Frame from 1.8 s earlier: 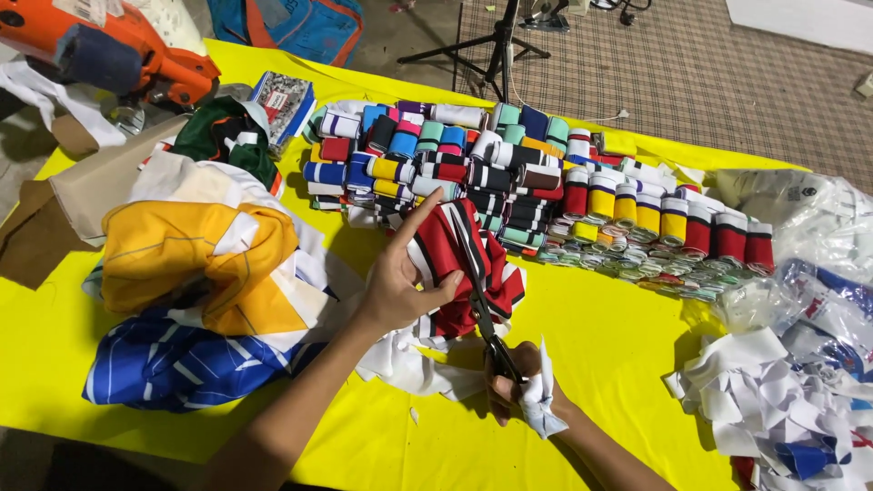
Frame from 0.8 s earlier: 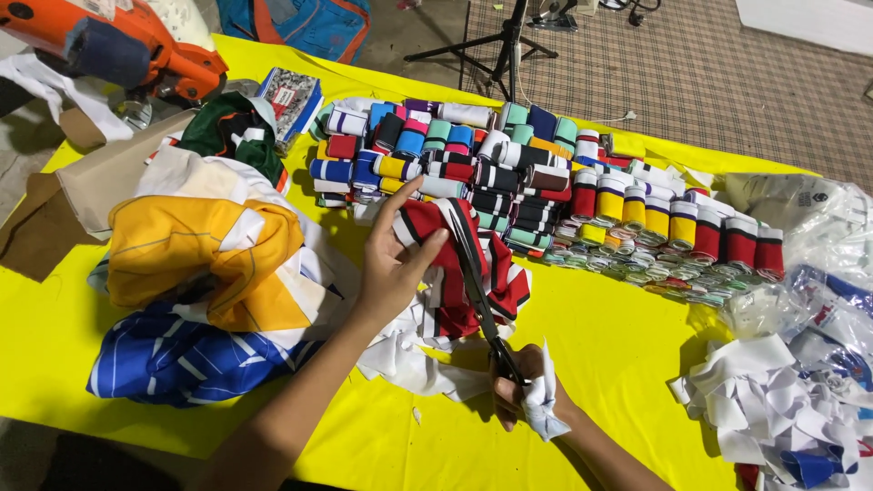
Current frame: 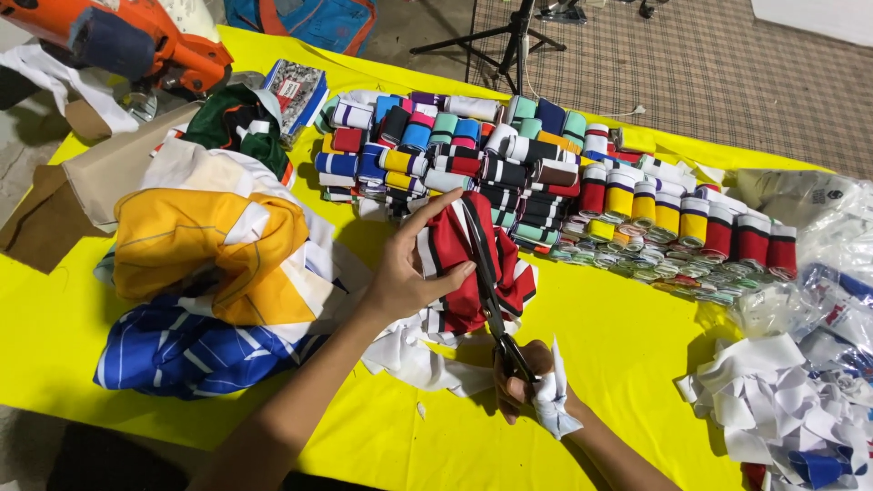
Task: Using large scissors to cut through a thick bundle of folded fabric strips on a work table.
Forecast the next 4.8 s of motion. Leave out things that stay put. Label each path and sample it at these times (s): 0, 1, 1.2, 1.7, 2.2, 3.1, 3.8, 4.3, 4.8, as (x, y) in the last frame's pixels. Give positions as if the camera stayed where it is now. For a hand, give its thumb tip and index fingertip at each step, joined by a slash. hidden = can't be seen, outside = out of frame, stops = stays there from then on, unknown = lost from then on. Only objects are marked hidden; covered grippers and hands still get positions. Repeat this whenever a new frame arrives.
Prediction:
left hand: (477, 273)/(461, 193) (470, 267)/(457, 187) (470, 269)/(458, 188) (447, 230)/(420, 176) (464, 257)/(450, 187) (473, 269)/(457, 188) (473, 267)/(457, 185) (455, 239)/(437, 178) (477, 267)/(454, 181)
right hand: (494, 375)/(504, 394) (492, 370)/(517, 388) (488, 368)/(521, 386) (490, 369)/(516, 387) (523, 383)/(521, 392) (496, 372)/(507, 389) (489, 364)/(506, 382) (497, 364)/(509, 386) (500, 370)/(508, 389)

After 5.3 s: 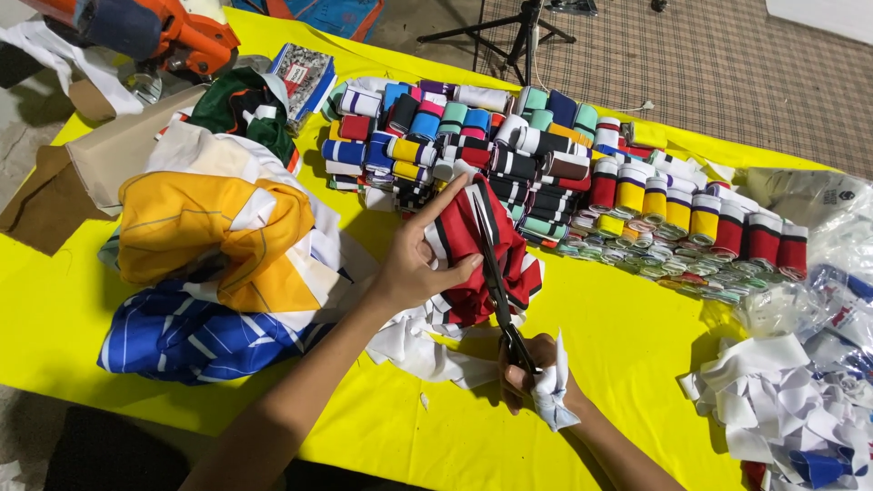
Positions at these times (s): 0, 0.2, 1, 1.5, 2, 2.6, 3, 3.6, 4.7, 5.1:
left hand: (481, 261)/(468, 180) (480, 260)/(469, 178) (468, 234)/(448, 166) (477, 253)/(465, 179) (475, 254)/(470, 184) (472, 253)/(466, 180) (456, 222)/(446, 172) (449, 217)/(422, 161) (474, 242)/(456, 178) (484, 252)/(468, 186)

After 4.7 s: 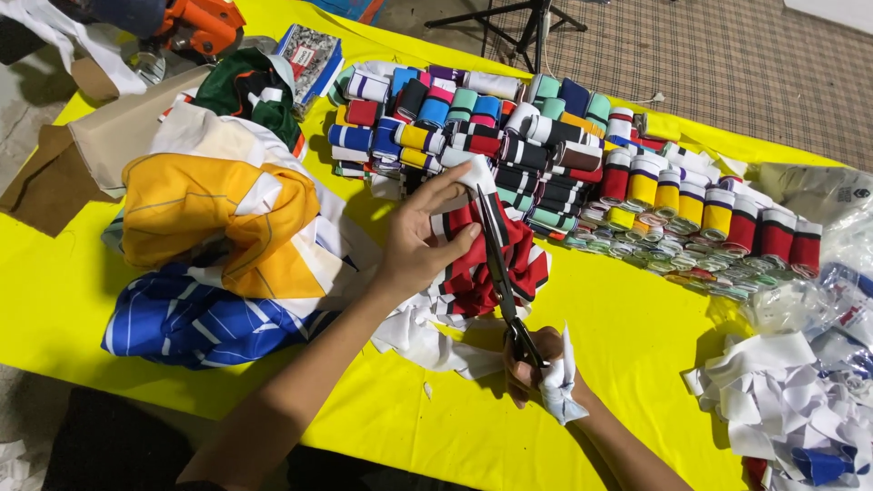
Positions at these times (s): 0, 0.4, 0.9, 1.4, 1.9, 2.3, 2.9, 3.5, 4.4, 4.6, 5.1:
large black scissors with cloth-wrapped handle: (507, 307) (507, 307) (506, 308) (506, 308) (507, 308) (507, 308) (508, 308) (531, 301) (572, 292) (538, 278) (534, 283)
red fabric bundle with black and white stripes: (488, 259) (489, 260) (487, 262) (484, 261) (484, 261) (486, 261) (485, 263) (482, 264) (493, 292) (505, 327) (505, 327)
red fabric strip with black and white edge: hidden hidden hidden hidden hidden hidden hidden (457, 188) (437, 266) (440, 290) (481, 297)
left hand: (483, 231)/(467, 164) (493, 241)/(479, 173) (484, 238)/(478, 172) (484, 240)/(477, 171) (484, 242)/(479, 172) (485, 242)/(480, 172) (494, 249)/(482, 168) (455, 219)/(439, 155) (439, 293)/(446, 275) (443, 305)/(454, 288) (489, 308)/(535, 281)
right hand: (508, 361)/(514, 376) (510, 363)/(514, 378) (508, 363)/(512, 378) (501, 358)/(514, 380) (501, 357)/(518, 378) (501, 354)/(516, 374) (495, 362)/(514, 385) (509, 355)/(535, 374) (599, 373)/(600, 337) (584, 344)/(579, 309) (571, 335)/(563, 301)

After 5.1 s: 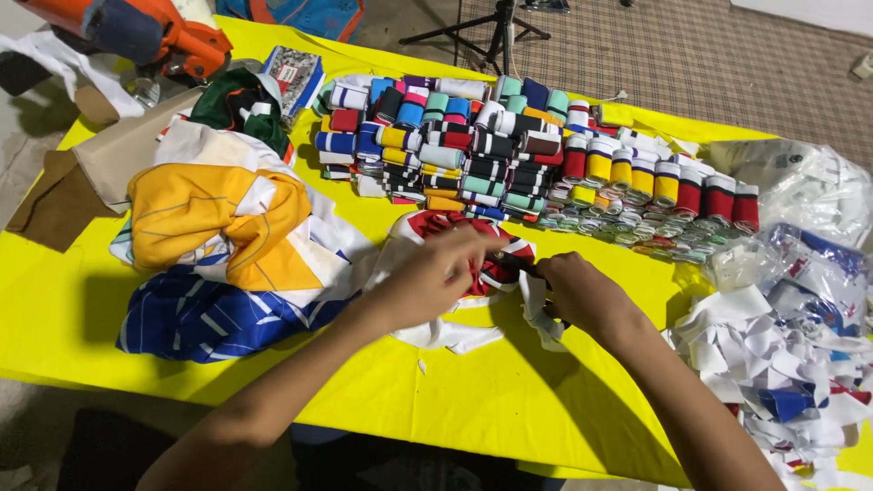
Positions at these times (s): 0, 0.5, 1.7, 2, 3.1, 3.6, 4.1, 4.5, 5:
large black scissors with cloth-wrapped handle: (513, 262) (503, 260) (547, 265) stops
red fabric strip with black and white edge: (461, 267) (501, 303) (512, 288) (496, 244) (528, 253) (526, 251) (475, 233) (485, 253) (501, 251)
left hand: (468, 277)/(507, 249) (530, 318)/(520, 305) (532, 339)/(549, 292) (488, 240)/(493, 210) (500, 279)/(480, 294) (450, 213)/(455, 252) (492, 244)/(480, 272) (502, 284)/(470, 294) (484, 241)/(470, 211)
right hand: (552, 309)/(542, 280) (545, 310)/(534, 286) (500, 267)/(492, 234) (511, 244)/(510, 238) (546, 241)/(541, 253) (602, 267)/(591, 277) (516, 254)/(526, 258) (500, 260)/(497, 261) (496, 260)/(505, 268)

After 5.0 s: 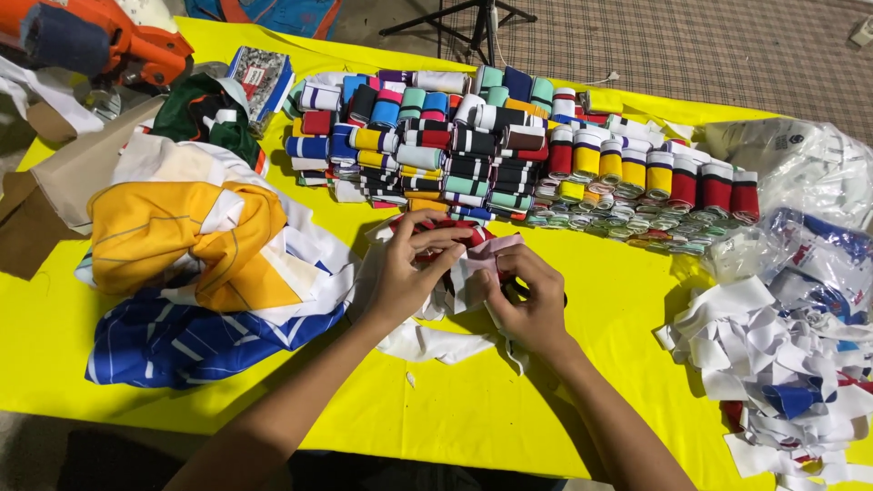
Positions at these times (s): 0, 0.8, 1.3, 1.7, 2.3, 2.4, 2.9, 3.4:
red fabric strip with black and white edge: (483, 258) (472, 254) (478, 263) (473, 260) (480, 273) stops
left hand: (463, 249)/(447, 216) (439, 246)/(445, 236) (454, 256)/(454, 245) (455, 263)/(454, 244) (450, 250)/(466, 238) (455, 255)/(471, 240) (458, 268)/(479, 271) (473, 266)/(488, 255)
right hand: (478, 268)/(488, 275) (496, 262)/(491, 263) (480, 306)/(471, 296) (486, 262)/(490, 260) (498, 258)/(492, 256) (500, 257)/(492, 257) (498, 260)/(491, 264) (486, 262)/(486, 265)

